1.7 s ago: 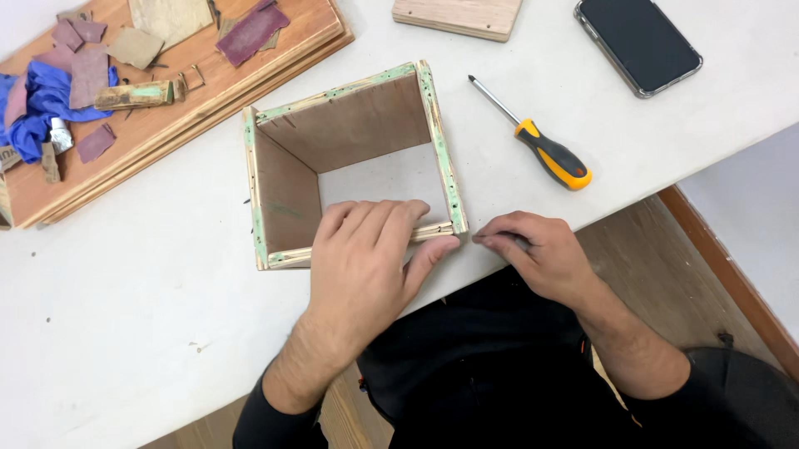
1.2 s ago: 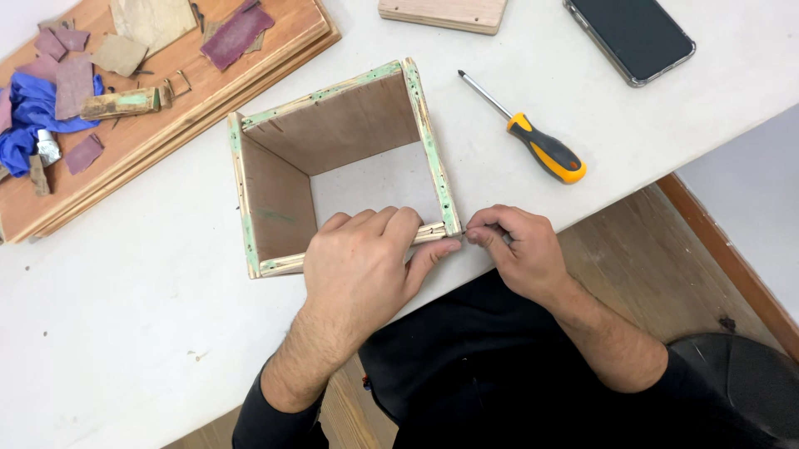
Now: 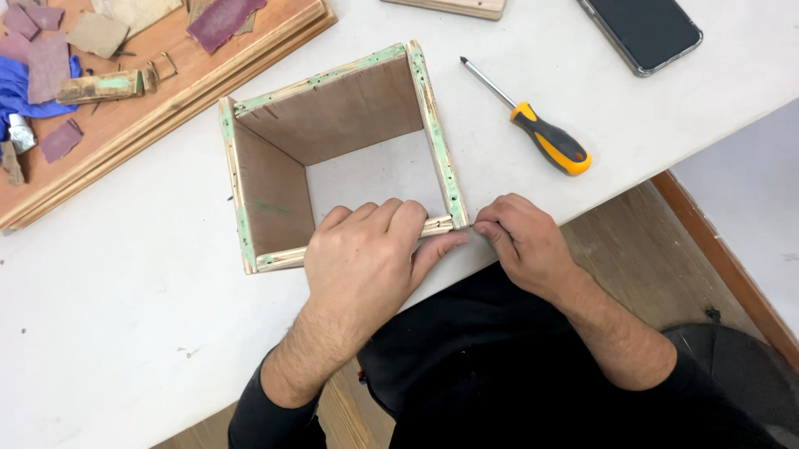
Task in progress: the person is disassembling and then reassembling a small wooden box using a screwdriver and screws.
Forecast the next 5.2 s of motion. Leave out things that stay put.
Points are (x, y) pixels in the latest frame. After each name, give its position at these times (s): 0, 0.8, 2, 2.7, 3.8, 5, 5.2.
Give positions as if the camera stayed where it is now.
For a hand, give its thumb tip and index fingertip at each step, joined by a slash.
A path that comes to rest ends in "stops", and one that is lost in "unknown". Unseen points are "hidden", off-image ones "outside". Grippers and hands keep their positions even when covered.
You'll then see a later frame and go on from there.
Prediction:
yellow and black screwdriver: (529, 120) (529, 120) (529, 120) (529, 120) (600, 198) stops
right hand: (479, 224)/(479, 225) (485, 223)/(485, 226) (484, 227)/(484, 218) (500, 201)/(506, 170) (684, 168)/(677, 164) (680, 171)/(659, 160) (667, 179)/(657, 165)

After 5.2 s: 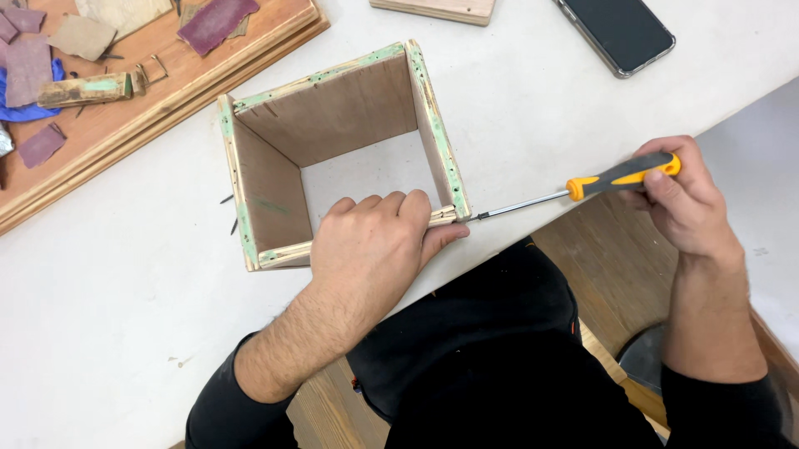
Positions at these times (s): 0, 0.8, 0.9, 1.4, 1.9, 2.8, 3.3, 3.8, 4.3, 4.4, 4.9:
yellow and black screwdriver: (584, 187) (576, 181) (577, 185) (579, 186) (579, 181) (582, 188) (578, 186) (573, 192) (566, 192) (568, 193) (570, 198)
right hand: (650, 171)/(640, 159) (630, 129)/(636, 167) (626, 130)/(643, 180) (646, 135)/(650, 182) (663, 137)/(641, 152) (672, 141)/(642, 167) (630, 150)/(627, 162) (584, 205)/(616, 165) (586, 229)/(573, 168) (572, 208)/(580, 170) (575, 197)/(577, 229)

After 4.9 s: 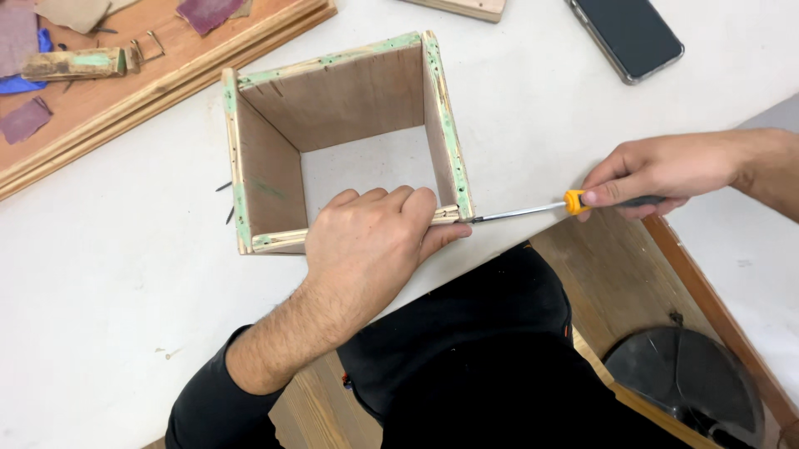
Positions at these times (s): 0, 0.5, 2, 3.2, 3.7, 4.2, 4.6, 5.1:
yellow and black screwdriver: (581, 201) (577, 202) (571, 195) (576, 192) (572, 205) (569, 192) (566, 187) (567, 208)
right hand: (585, 201)/(583, 234) (576, 229)/(577, 194) (570, 215)/(579, 197) (566, 205)/(606, 166) (569, 207)/(571, 224) (570, 213)/(592, 178) (569, 207)/(596, 167) (561, 203)/(599, 229)

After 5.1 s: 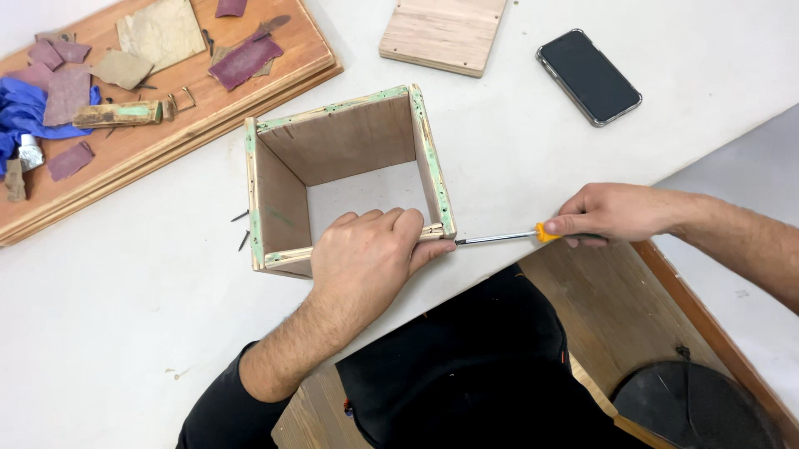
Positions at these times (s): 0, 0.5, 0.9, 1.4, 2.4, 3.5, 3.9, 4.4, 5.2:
yellow and black screwdriver: (549, 232) (547, 220) (547, 223) (549, 230) (546, 225) (545, 232) (540, 215) (543, 237) (541, 222)
right hand: (543, 227)/(580, 251) (546, 234)/(562, 207) (552, 238)/(547, 219) (542, 225)/(580, 252) (554, 242)/(543, 220) (544, 242)/(559, 245) (535, 231)/(566, 194) (540, 255)/(544, 258) (545, 239)/(555, 209)

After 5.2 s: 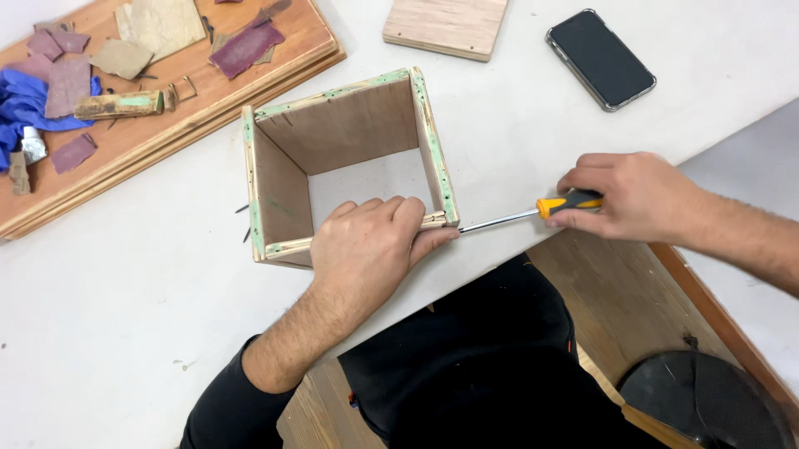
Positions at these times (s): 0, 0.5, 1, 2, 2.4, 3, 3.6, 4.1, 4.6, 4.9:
open wooden box: (347, 167) (348, 168) (346, 166) (346, 166) (344, 163) (344, 167) (430, 192) (362, 173) (369, 180) (364, 192)
yellow and black screwdriver: (549, 208) (551, 216) (546, 205) (548, 213) (560, 180) (533, 112) stops
left hand: (458, 235)/(399, 237) (458, 236)/(400, 238) (458, 234)/(399, 235) (457, 234)/(398, 236) (456, 225)/(399, 234) (464, 203)/(423, 227) (399, 321)/(393, 287) (249, 208)/(256, 177) (372, 251)/(355, 208) (469, 242)/(442, 229)
right hand: (554, 225)/(563, 194) (549, 213)/(567, 239) (549, 226)/(566, 195) (543, 230)/(570, 228) (562, 197)/(579, 186) (547, 133)/(551, 107) (509, 89)/(470, 76) (469, 152)/(464, 119) (463, 232)/(480, 225) (458, 242)/(478, 240)

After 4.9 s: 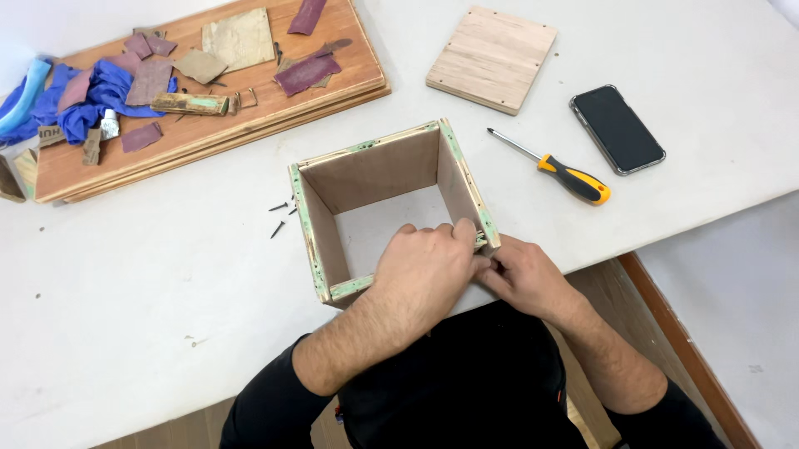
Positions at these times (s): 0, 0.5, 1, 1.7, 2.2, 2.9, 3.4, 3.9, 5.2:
open wooden box: (392, 211) (380, 205) (378, 206) (378, 206) (379, 204) (381, 206) (378, 204) (375, 205) (383, 199)
small black screw: hidden hidden hidden hidden hidden hidden hidden (285, 137) (493, 235)
left hand: (478, 268)/(456, 252) (465, 263)/(442, 253) (466, 266)/(441, 254) (483, 250)/(446, 253) (485, 247)/(448, 249) (459, 240)/(459, 191) (452, 227)/(451, 186) (454, 229)/(452, 188) (491, 241)/(470, 187)
right hand: (467, 270)/(485, 271) (453, 265)/(470, 270) (448, 266)/(466, 268) (452, 270)/(465, 262) (483, 274)/(470, 259) (323, 147)/(333, 142) (282, 162)/(305, 163) (321, 137)/(317, 145) (497, 238)/(496, 240)

